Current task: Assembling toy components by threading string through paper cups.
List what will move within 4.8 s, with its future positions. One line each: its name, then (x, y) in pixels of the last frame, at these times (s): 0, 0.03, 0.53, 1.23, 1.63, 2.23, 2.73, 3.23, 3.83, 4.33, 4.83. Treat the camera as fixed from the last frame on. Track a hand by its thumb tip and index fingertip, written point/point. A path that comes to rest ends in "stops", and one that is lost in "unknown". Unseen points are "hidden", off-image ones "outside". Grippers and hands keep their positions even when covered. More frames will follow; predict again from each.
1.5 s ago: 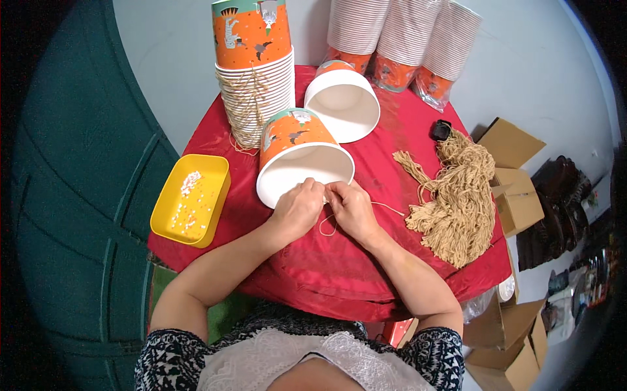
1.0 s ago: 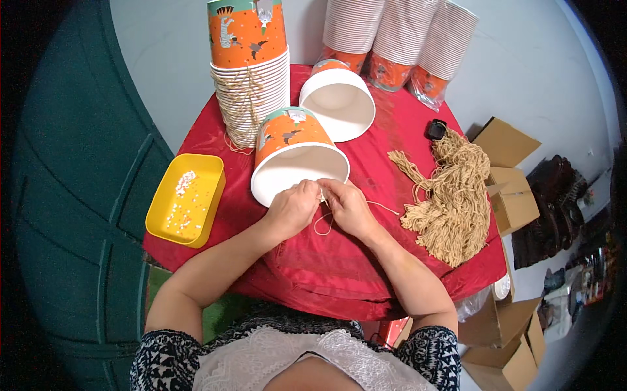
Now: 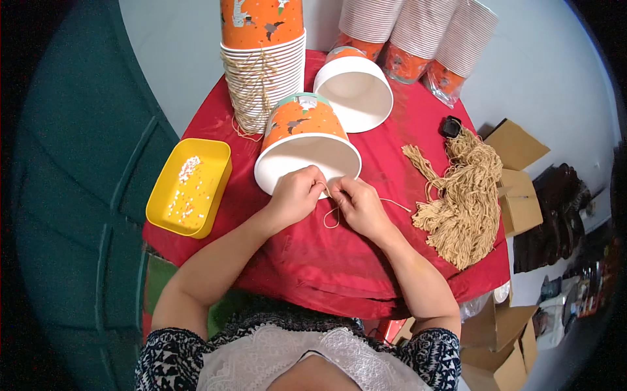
piece of tan string: (336, 206) (335, 207) (332, 207) (332, 206) (334, 206) (329, 206) (353, 205) (387, 202) stops
right hand: (334, 192)/(337, 192) (334, 193)/(337, 192) (340, 204)/(332, 194) (340, 203)/(334, 195) (339, 197)/(340, 194) (334, 200)/(338, 202) (373, 194)/(382, 188) (337, 198)/(339, 195) (339, 187)/(342, 184) (339, 189)/(340, 180) (337, 194)/(335, 184)

